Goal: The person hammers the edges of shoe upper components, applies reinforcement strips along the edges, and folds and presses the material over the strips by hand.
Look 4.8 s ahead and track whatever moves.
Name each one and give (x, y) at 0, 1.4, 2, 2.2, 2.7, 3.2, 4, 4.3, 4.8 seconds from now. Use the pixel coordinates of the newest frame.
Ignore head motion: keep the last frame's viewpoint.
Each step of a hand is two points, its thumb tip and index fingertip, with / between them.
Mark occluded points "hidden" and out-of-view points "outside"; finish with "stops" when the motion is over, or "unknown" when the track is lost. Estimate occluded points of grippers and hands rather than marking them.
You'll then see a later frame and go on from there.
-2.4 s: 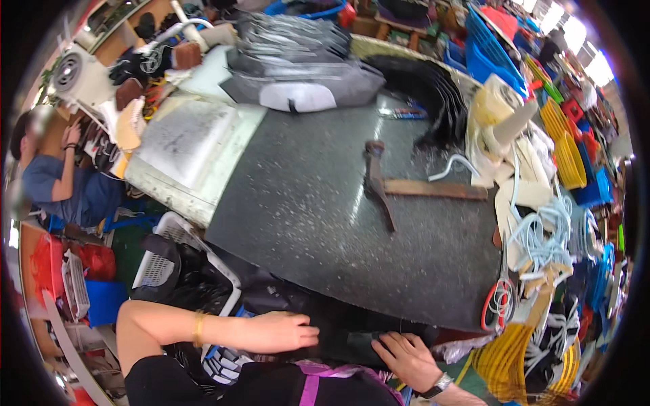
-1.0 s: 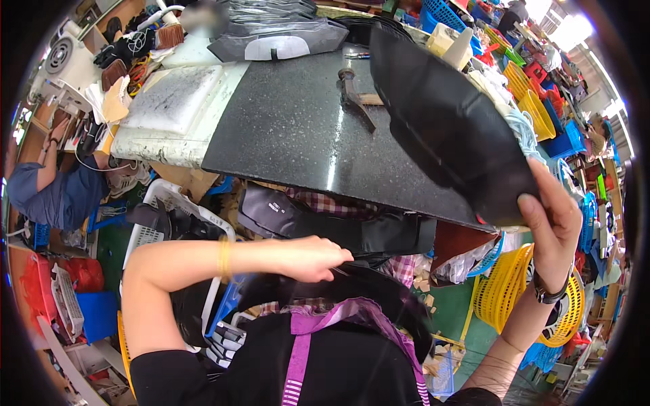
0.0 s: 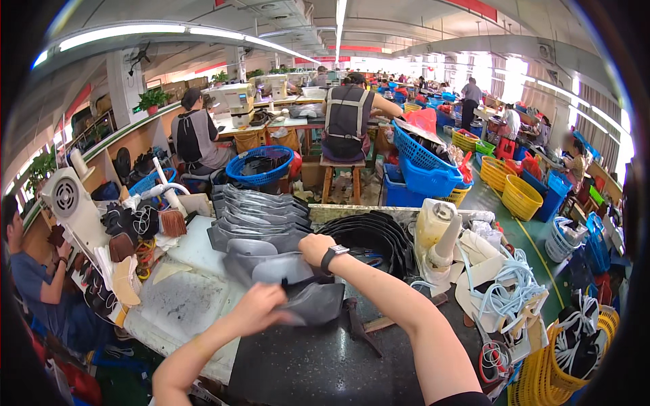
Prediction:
hammer with wooden handle: (368, 327) (449, 383) (448, 361) (444, 355) hidden hidden hidden hidden (454, 367)
black shoe upper with grey and white lining: (311, 303) (356, 398) (340, 391) (333, 399) (347, 384) (345, 389) (323, 383) (329, 386) (354, 402)
grey shoe upper with white patch: (282, 268) (298, 268) stops
left hand: (281, 315)/(276, 304) (394, 378)/(387, 371) (390, 373)/(389, 369) (389, 372)/(387, 369) (413, 361)/(413, 355) (412, 370)/(409, 365) (412, 373)/(408, 368) (414, 371)/(410, 367) (398, 380)/(401, 374)
right hand: (300, 257)/(304, 255) (443, 395)/(423, 376) (437, 371)/(436, 362) (434, 367)/(430, 359) (451, 309)/(461, 294) (489, 332)/(509, 343) (442, 316)/(455, 299) (438, 338)/(439, 321) (452, 378)/(450, 376)

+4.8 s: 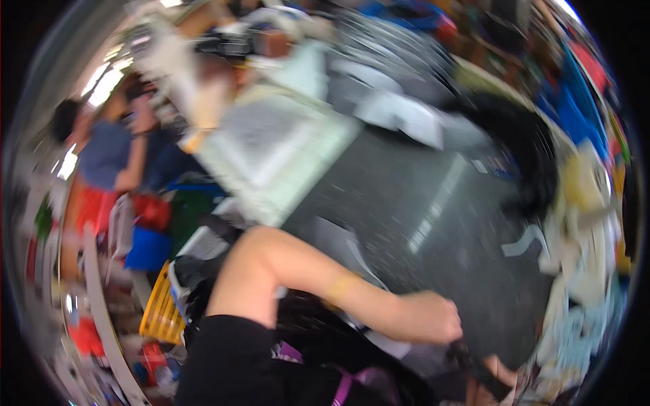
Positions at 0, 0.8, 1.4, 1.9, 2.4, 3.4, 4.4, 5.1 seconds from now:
hammer with wooden handle: (482, 375) (469, 384) (435, 390) (457, 367) (399, 375) (430, 376) (420, 355) (488, 273)
black shoe upper with grey and white lining: (376, 330) (371, 329) (375, 337) (375, 334) (368, 336) (399, 341) (393, 339) (415, 343)
left hand: (433, 339)/(442, 335) (396, 338)/(417, 334) (379, 329)/(396, 328) (358, 327)/(375, 323) (342, 319)/(356, 313) (374, 314)/(388, 308) (365, 295)/(381, 287) (379, 300)/(391, 296)
right hand: (469, 385)/(471, 378) (456, 373)/(468, 370) (417, 378)/(435, 378) (437, 367)/(448, 357) (398, 361)/(407, 353) (417, 364)/(433, 363) (414, 335)/(419, 330) (476, 278)/(480, 275)

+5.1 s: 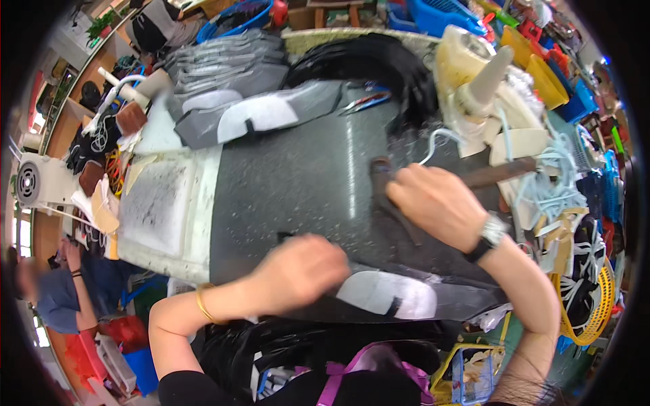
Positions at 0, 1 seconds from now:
black shoe upper with grey and white lining: (388, 294) (348, 233)
left hand: (328, 281)/(335, 271) (384, 286)/(380, 279)
right hand: (400, 205)/(401, 200) (496, 132)/(499, 122)

